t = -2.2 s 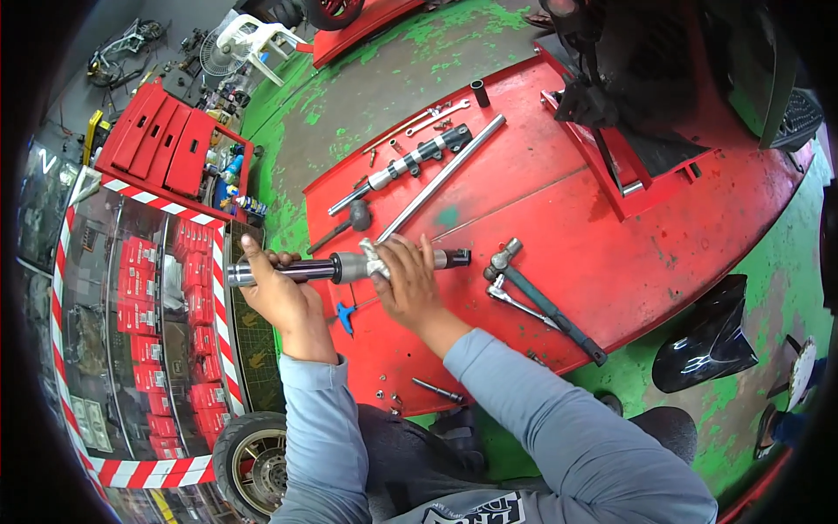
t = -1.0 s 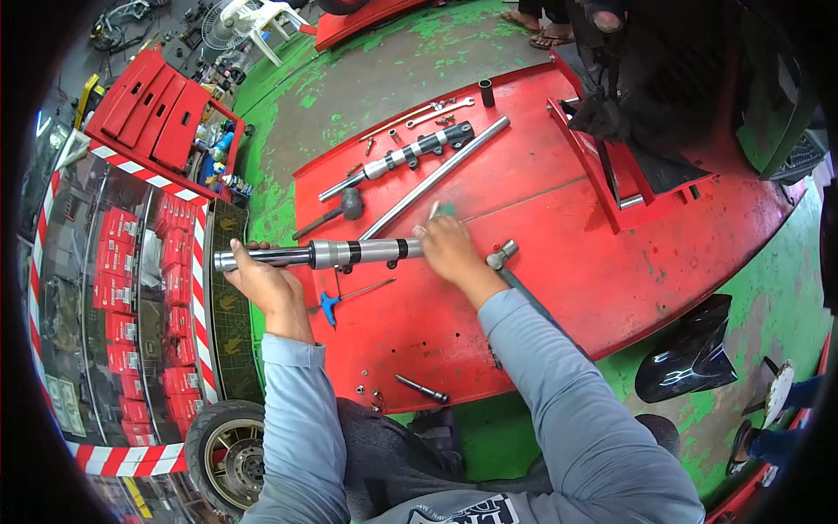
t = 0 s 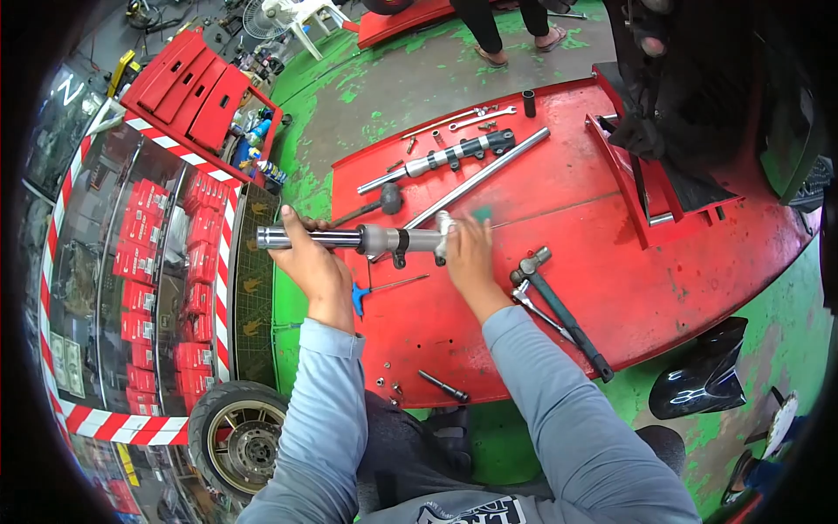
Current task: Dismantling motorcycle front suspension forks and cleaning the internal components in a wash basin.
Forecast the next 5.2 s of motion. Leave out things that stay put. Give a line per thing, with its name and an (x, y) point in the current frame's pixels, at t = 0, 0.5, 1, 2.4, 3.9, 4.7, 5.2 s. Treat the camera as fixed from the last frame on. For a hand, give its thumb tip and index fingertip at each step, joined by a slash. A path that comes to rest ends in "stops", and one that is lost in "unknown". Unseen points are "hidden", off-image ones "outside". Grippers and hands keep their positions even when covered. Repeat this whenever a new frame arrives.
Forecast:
silver fork leg with black brackets: (372, 240) (364, 239) (369, 233) (371, 243) (374, 237) (380, 229) (400, 226)
dirty white rag: (444, 233) (405, 226) (387, 226) (418, 237) (393, 222) (437, 231) (431, 212)
left hand: (287, 211)/(295, 221) (277, 213)/(272, 217) (287, 209)/(279, 213) (294, 199)/(310, 216) (301, 207)/(303, 213) (305, 199)/(303, 203) (353, 182)/(340, 188)
right hand: (453, 234)/(454, 218) (417, 231)/(418, 223) (396, 241)/(395, 217) (434, 260)/(424, 241) (410, 252)/(397, 234) (445, 258)/(436, 237) (436, 241)/(433, 216)

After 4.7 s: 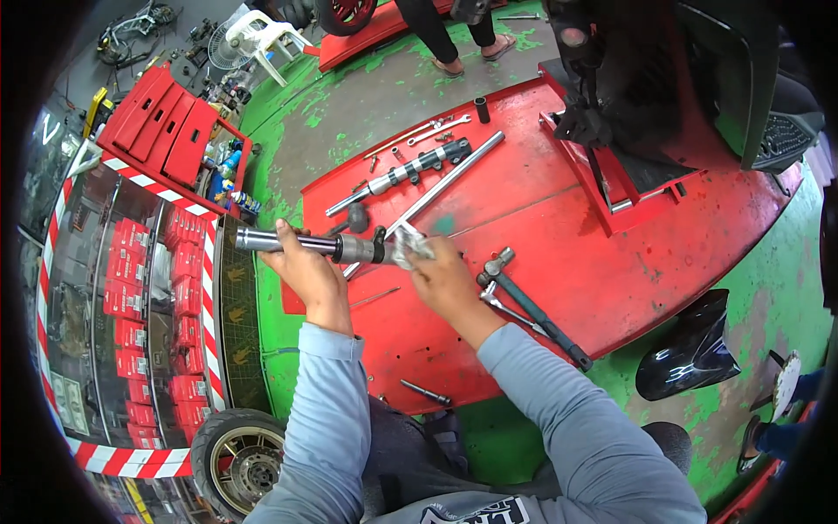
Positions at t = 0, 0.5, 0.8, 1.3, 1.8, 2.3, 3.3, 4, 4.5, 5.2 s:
silver fork leg with black brackets: (354, 249) (370, 244) (384, 239) (370, 243) (351, 249) (344, 256) (337, 263) (338, 260) (344, 262) (294, 254)
dirty white rag: (410, 245) (400, 228) (427, 264) (405, 239) (391, 247) (401, 254) (445, 234) (446, 239) (446, 279) (434, 228)
left hand: (280, 226)/(278, 230) (321, 206)/(311, 213) (333, 193)/(314, 199) (315, 201)/(296, 209) (286, 225)/(279, 232) (273, 236)/(274, 245) (257, 240)/(263, 245) (255, 211)/(265, 220) (258, 210)/(268, 224) (167, 262)/(181, 266)
right hand: (420, 270)/(409, 251) (407, 255)/(403, 231) (437, 297)/(423, 278) (410, 272)/(404, 250) (388, 271)/(389, 245) (411, 279)/(405, 260) (445, 251)/(447, 247) (452, 254)/(453, 246) (453, 281)/(451, 273) (461, 210)/(431, 207)

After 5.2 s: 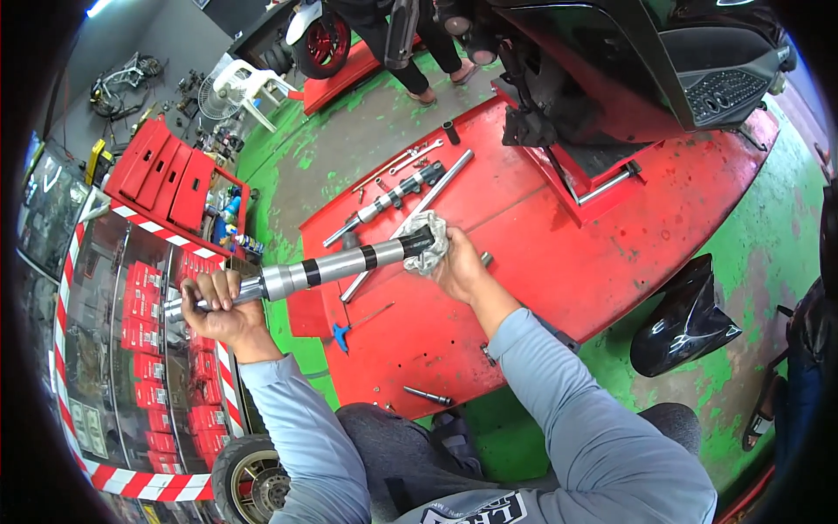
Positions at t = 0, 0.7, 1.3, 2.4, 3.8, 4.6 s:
silver fork leg with black brackets: (299, 276) (303, 289) (339, 298) (346, 258) (348, 268) (350, 301)
dirty white rag: (426, 244) (425, 250) (472, 231) (416, 224) (421, 239) (495, 257)
left hand: (184, 289)/(198, 291) (171, 317)/(188, 320) (237, 271)/(247, 285) (285, 283)/(292, 274) (306, 268)/(320, 261) (294, 214)/(289, 221)
right hand: (449, 224)/(420, 225) (440, 229)/(417, 231) (482, 202)/(464, 218) (446, 213)/(425, 187) (456, 239)/(437, 213) (482, 238)/(489, 249)

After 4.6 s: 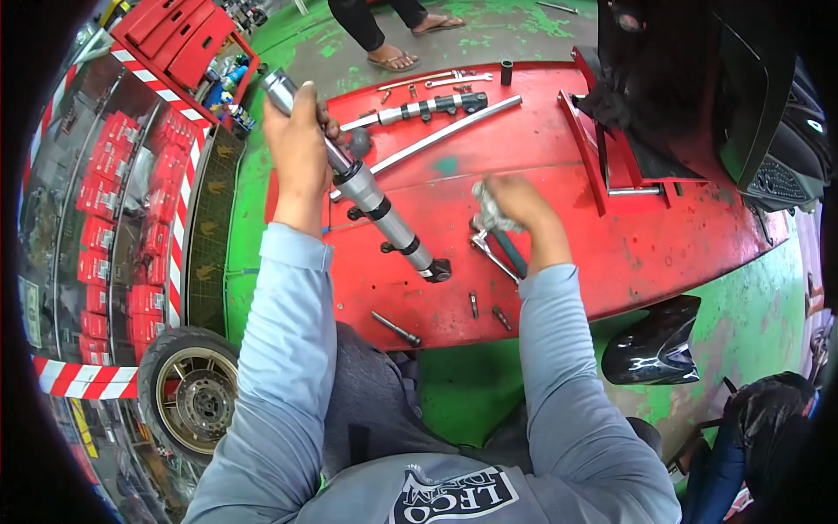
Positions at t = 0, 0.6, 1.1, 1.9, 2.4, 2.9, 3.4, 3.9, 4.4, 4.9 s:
silver fork leg with black brackets: (365, 194) (411, 186) (454, 179) (422, 241) (483, 179) (415, 244) stops
dirty white rag: (492, 206) (542, 180) (561, 208) (554, 242) (580, 276) (474, 305) (428, 312) stops
small dark cylindrical part: hidden hidden hidden hidden hidden hidden hidden (399, 192) (307, 399) (260, 377)
left hand: (307, 87)/(298, 94) (412, 88)/(401, 88) (491, 170)/(487, 156) (508, 189)/(509, 184) (502, 186)/(498, 176) (388, 165)/(384, 161) (384, 167)/(381, 164) (408, 199)/(405, 193) (316, 406)/(310, 395) (276, 385)/(274, 373)
right hand: (484, 182)/(484, 196) (543, 139)/(536, 162) (554, 170)/(550, 197) (550, 223)/(565, 223) (577, 274)/(581, 253) (481, 312)/(479, 291) (553, 226)/(552, 229) (552, 275)/(562, 273) (673, 393)/(674, 388) (640, 441)/(642, 439)

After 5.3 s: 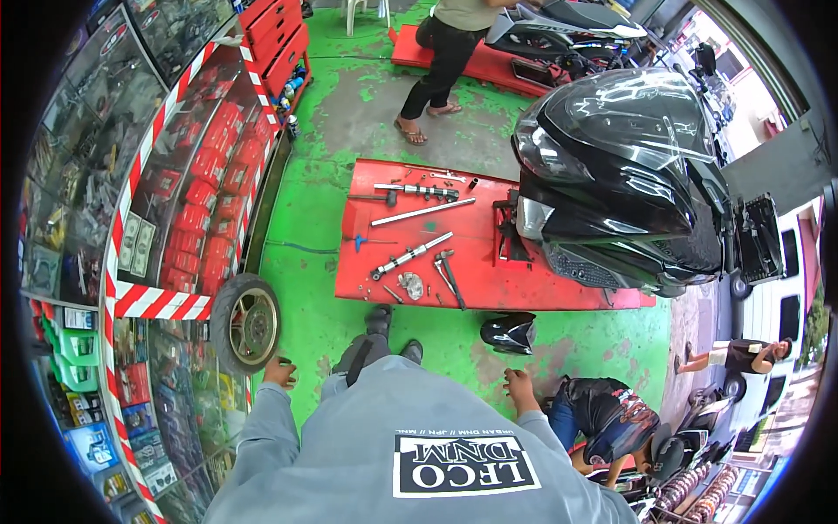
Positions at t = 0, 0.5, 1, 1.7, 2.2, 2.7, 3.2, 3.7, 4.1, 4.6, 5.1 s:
small dark cylindrical part: (284, 362) (269, 344) (248, 340) (241, 268) (261, 173) (298, 137) (326, 88) (358, 77) (405, 86) (464, 86) (452, 86)
left hand: (296, 368)/(291, 361) (280, 347)/(277, 345) (255, 345)/(254, 339) (248, 273)/(248, 267) (268, 181)/(269, 175) (302, 144)/(304, 141) (327, 96)/(330, 94) (354, 86)/(358, 85) (403, 92)/(404, 93) (463, 91)/(462, 92) (454, 92)/(450, 94)
right hand: (508, 370)/(507, 373) (503, 392)/(502, 393) (446, 344)/(451, 346) (405, 316)/(411, 322) (406, 238)/(409, 244) (413, 261)/(411, 269) (345, 261)/(346, 266) (404, 218)/(397, 227) (450, 221)/(442, 223) (417, 248)/(414, 255) (509, 256)/(503, 258)

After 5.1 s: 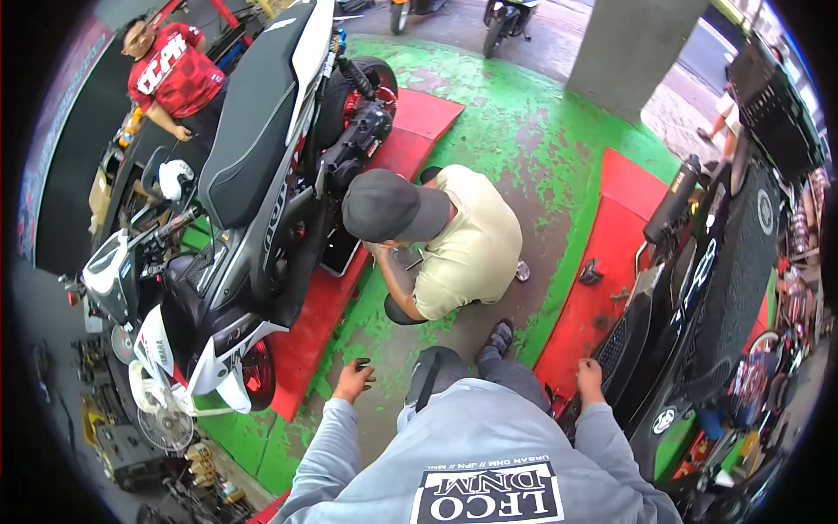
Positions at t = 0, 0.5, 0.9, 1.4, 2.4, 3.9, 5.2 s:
small dark cylindrical part: (363, 363) hidden hidden hidden (451, 295) (439, 145) (366, 144)
left hand: (376, 369)/(373, 365) (459, 351)/(449, 352) (456, 348)/(451, 345) (408, 378)/(402, 379) (464, 301)/(464, 295) (450, 143)/(448, 143) (375, 138)/(373, 146)
right hand: (583, 361)/(580, 363) (608, 352)/(607, 354) (634, 394)/(635, 395) (610, 364)/(609, 367) (616, 346)/(616, 347) (622, 255)/(616, 252) (539, 122)/(543, 129)

